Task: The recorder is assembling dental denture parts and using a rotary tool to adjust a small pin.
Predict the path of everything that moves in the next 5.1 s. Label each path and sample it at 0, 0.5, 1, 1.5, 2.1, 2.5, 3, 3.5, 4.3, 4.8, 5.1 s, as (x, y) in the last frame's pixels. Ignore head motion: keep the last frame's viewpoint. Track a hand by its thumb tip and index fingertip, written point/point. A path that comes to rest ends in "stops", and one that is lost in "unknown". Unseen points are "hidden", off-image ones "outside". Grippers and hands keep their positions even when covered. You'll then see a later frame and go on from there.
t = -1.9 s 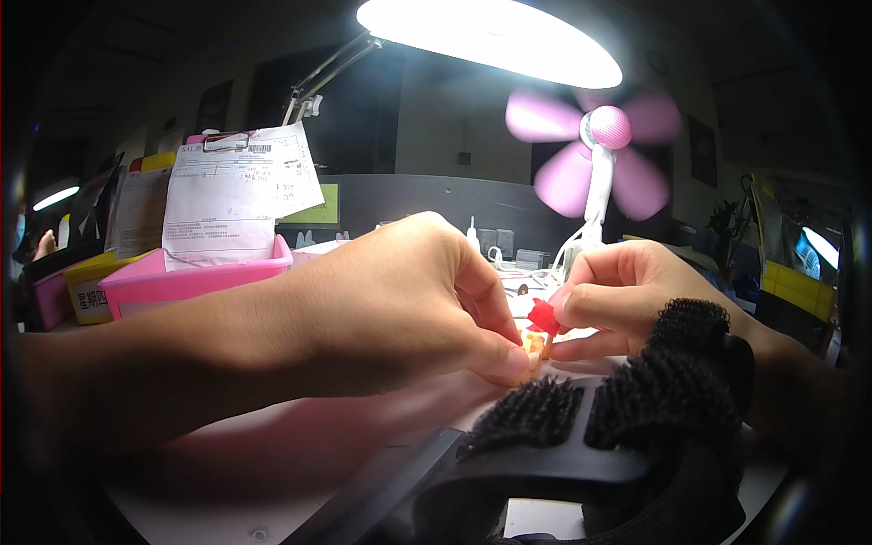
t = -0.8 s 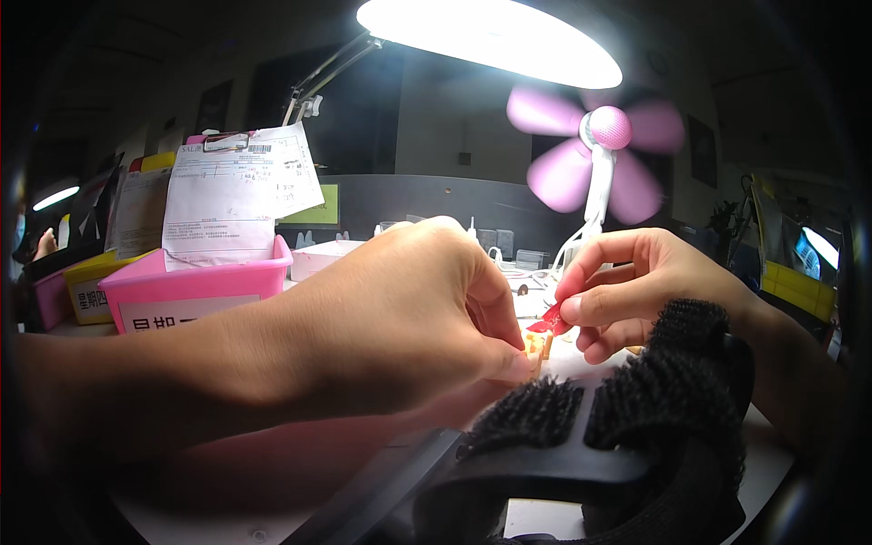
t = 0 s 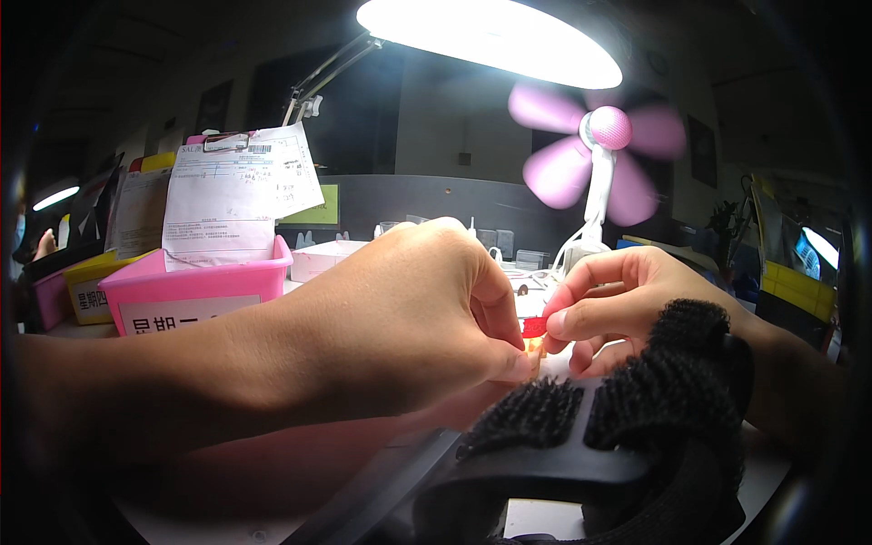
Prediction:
red articulating paper: (534, 327) (526, 330) (530, 346) (534, 335) (534, 336) (529, 346) (530, 346) (566, 356) stops
orange dental arch model: (533, 353) (530, 356) (525, 361) hidden hidden hidden hidden (525, 359) (508, 355) stops
white dental crown: hidden hidden hidden hidden hidden hidden hidden (529, 363) (572, 248) (564, 238) (557, 232)
left hand: (507, 370)/(494, 354) (509, 365)/(495, 348) (513, 368)/(492, 352) (525, 364)/(479, 359) (523, 365)/(480, 357) (519, 368)/(480, 354) (509, 366)/(481, 354) (507, 369)/(482, 361) (509, 407)/(486, 380) (605, 247)/(563, 232) (599, 270)/(563, 248)
right hand: (555, 324)/(552, 316) (537, 335)/(539, 339) (541, 344)/(539, 345) (545, 345)/(545, 352) (545, 347)/(544, 353) (542, 354)/(541, 356) (544, 354)/(542, 354) (571, 343)/(566, 336) (593, 252)/(560, 255) (583, 238)/(539, 250) (648, 225)/(646, 257)

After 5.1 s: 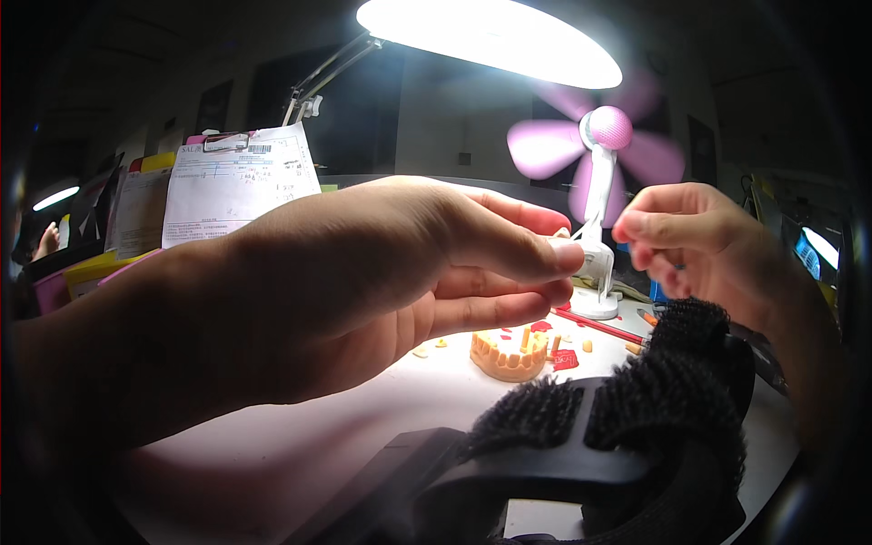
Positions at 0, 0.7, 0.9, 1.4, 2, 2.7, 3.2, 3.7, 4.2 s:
white dental crown: (561, 234) (563, 225) (565, 214) (567, 207) (580, 207) (585, 212) (578, 209) (539, 238) (538, 256)
black rotary grinding tool: hidden (667, 186) (668, 192) (666, 213) (674, 217) (678, 222) (675, 220) (740, 305) hidden
left hand: (602, 272)/(566, 250) (587, 241)/(555, 233) (582, 226)/(554, 221) (597, 218)/(571, 221) (646, 232)/(590, 218) (638, 236)/(584, 222) (616, 235)/(582, 228) (535, 252)/(518, 243) (548, 278)/(529, 270)
right hand: (650, 228)/(648, 259) (706, 158)/(685, 197) (691, 128)/(650, 175) (680, 159)/(662, 232) (689, 163)/(656, 223) (686, 163)/(667, 231) (680, 156)/(668, 220) (740, 294)/(739, 310) (557, 262)/(555, 254)

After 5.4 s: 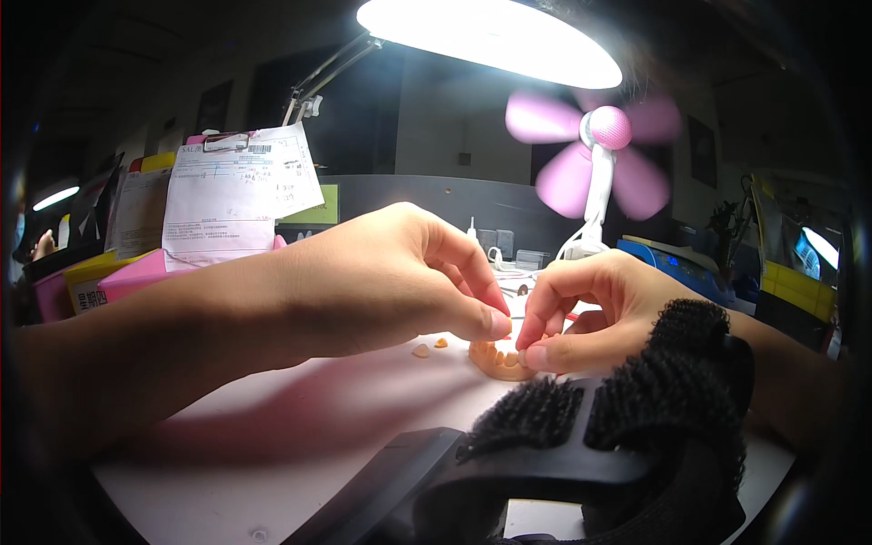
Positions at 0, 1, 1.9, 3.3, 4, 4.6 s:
orange dental arch model: (503, 360) hidden (524, 325) (540, 255) (543, 242) (535, 261)
white dental crown: (523, 357) hidden (529, 305) (539, 237) hidden hidden
left hand: (514, 341)/(488, 336) (514, 363)/(495, 346) (523, 353)/(511, 309) (556, 278)/(526, 240) (568, 263)/(554, 207) (571, 242)/(539, 236)
right hand: (534, 368)/(532, 355) (536, 370)/(541, 358) (554, 321)/(533, 313) (542, 295)/(544, 239) (548, 285)/(558, 227) (549, 286)/(559, 236)

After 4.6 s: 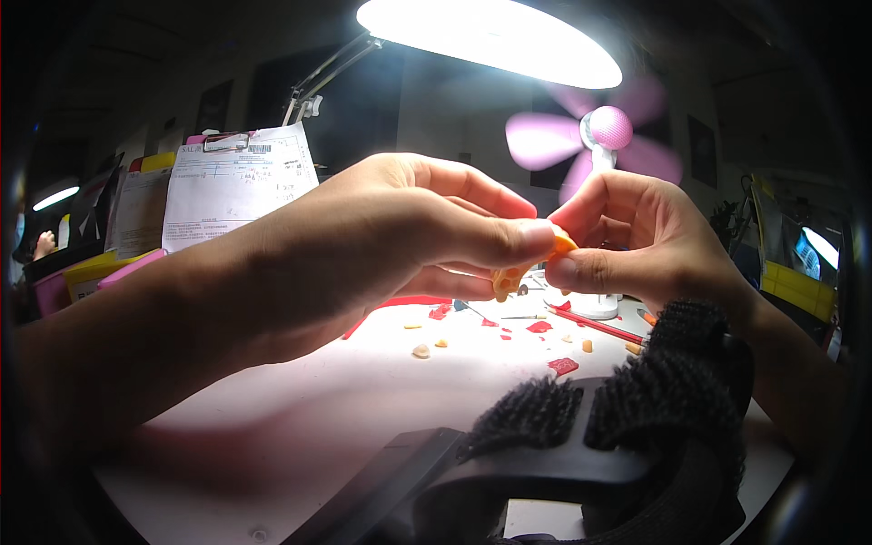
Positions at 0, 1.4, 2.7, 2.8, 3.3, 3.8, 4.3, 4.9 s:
orange dental arch model: (534, 259) (520, 291) (536, 263) stops
left hand: (569, 240)/(538, 234) (493, 211)/(499, 212) (556, 275)/(525, 252) (555, 275)/(527, 249) (554, 279)/(523, 249) (554, 290)/(525, 254) (544, 290)/(526, 240) (540, 292)/(541, 229)
right hand: (548, 284)/(558, 235) (541, 332)/(547, 272) (543, 291)/(557, 255) (545, 289)/(559, 254) (543, 292)/(557, 254) (543, 310)/(553, 261) (544, 304)/(552, 253) (545, 298)/(552, 246)

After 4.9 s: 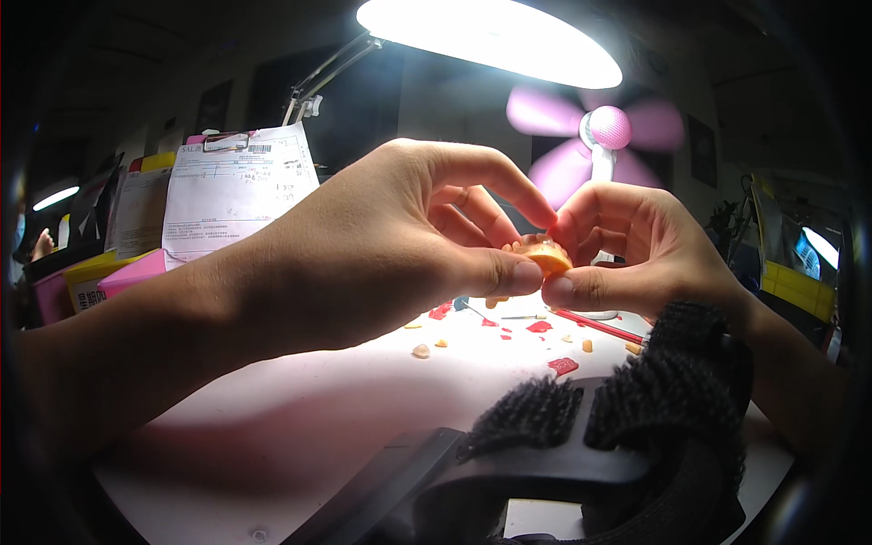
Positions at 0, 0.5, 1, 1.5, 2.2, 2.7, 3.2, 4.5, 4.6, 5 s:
red articulating paper: (563, 367) (563, 367) (563, 367) (563, 367) (563, 367) (563, 367) (563, 367) (528, 272) (521, 275) (525, 324)
orange dental arch model: (537, 263) (525, 288) (526, 306) (533, 365) (508, 370) (515, 370) (544, 357) (496, 357) (496, 357) (506, 363)
white dental crown: hidden (540, 260) (535, 285) (527, 358) (523, 370) (511, 360) (511, 360) (511, 360) (511, 360) hidden
left hand: (539, 293)/(540, 229) (546, 263)/(524, 275) (526, 293)/(515, 294) (511, 372)/(499, 360) (492, 353)/(466, 335) (492, 350)/(470, 333) (521, 375)/(493, 365) (535, 291)/(528, 289) (527, 291)/(517, 288) (512, 360)/(490, 350)
right hand: (544, 300)/(552, 247) (548, 325)/(552, 268) (544, 344)/(548, 290) (538, 387)/(537, 356) (542, 381)/(533, 360) (639, 333)/(634, 327) (599, 336)/(593, 327) (548, 287)/(532, 295) (530, 301)/(538, 292) (538, 338)/(544, 342)

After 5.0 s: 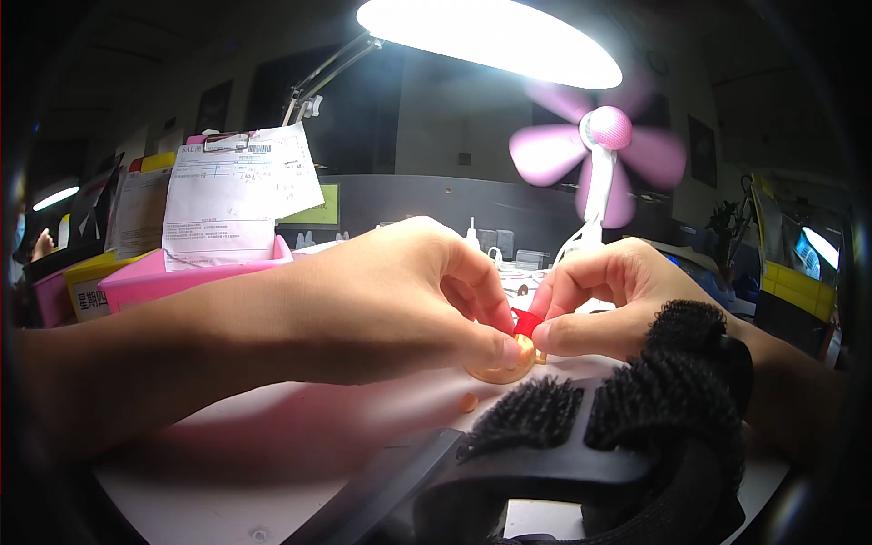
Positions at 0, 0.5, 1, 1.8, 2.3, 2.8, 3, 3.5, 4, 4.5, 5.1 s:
red articulating paper: (526, 323) (526, 327) (525, 343) (535, 331) (560, 315) (552, 367) stops
orange dental arch model: (507, 361) (509, 366) (514, 362) (523, 357) (498, 354) (498, 354) (508, 359) (525, 349) (493, 350) stops
ivory dental crown: (424, 349) (424, 349) (424, 349) (424, 349) (424, 349) (424, 349) (424, 349) (425, 349) (426, 350) (474, 323) (495, 300)
left hand: (513, 358)/(492, 349) (509, 359)/(487, 353) (509, 372)/(483, 367) (511, 364)/(483, 354) (529, 228)/(521, 234) (518, 332)/(499, 325) (519, 356)/(494, 350) (515, 362)/(480, 355) (419, 343)/(412, 334) (469, 326)/(453, 318) (502, 282)/(498, 304)
right hand: (539, 337)/(546, 341) (538, 347)/(545, 348) (534, 358)/(543, 360) (535, 326)/(542, 343) (573, 305)/(581, 320) (612, 259)/(629, 280) (613, 278)/(625, 293) (571, 330)/(578, 334) (569, 338)/(570, 339) (523, 359)/(516, 349) (533, 366)/(524, 348)

